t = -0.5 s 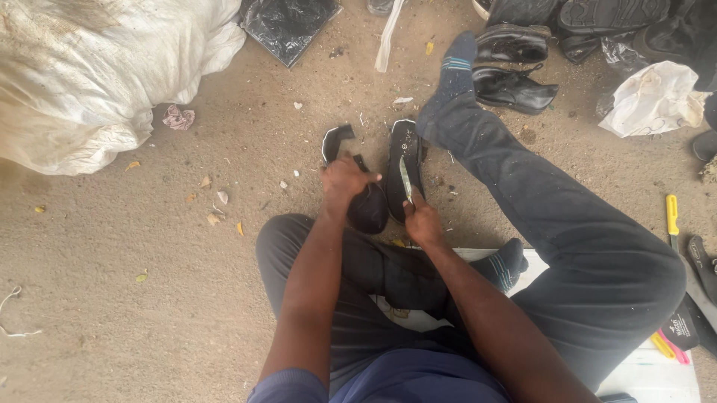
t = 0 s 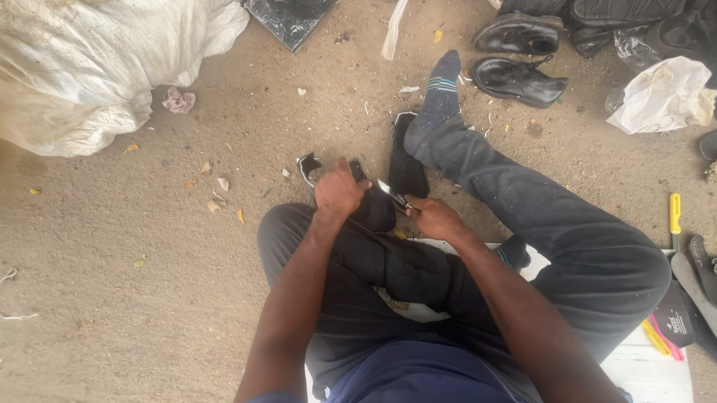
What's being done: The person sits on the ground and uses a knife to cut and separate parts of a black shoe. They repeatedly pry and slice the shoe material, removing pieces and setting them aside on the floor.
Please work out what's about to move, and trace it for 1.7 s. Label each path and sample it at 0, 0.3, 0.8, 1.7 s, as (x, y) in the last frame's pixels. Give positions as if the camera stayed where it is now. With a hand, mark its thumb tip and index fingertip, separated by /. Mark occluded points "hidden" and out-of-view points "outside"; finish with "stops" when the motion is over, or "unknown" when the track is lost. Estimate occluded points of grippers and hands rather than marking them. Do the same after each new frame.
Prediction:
black shoe piece with white-edged strip: (361, 201) (367, 212) (338, 138) (246, 115)
knife with silver blade: (395, 198) (430, 239) (427, 213) (412, 191)
left hand: (368, 183)/(343, 170) (366, 201)/(343, 195) (355, 142)/(345, 137) (270, 134)/(241, 118)
right hand: (405, 208)/(403, 193) (432, 232)/(421, 224) (435, 223)/(435, 232) (417, 210)/(417, 204)

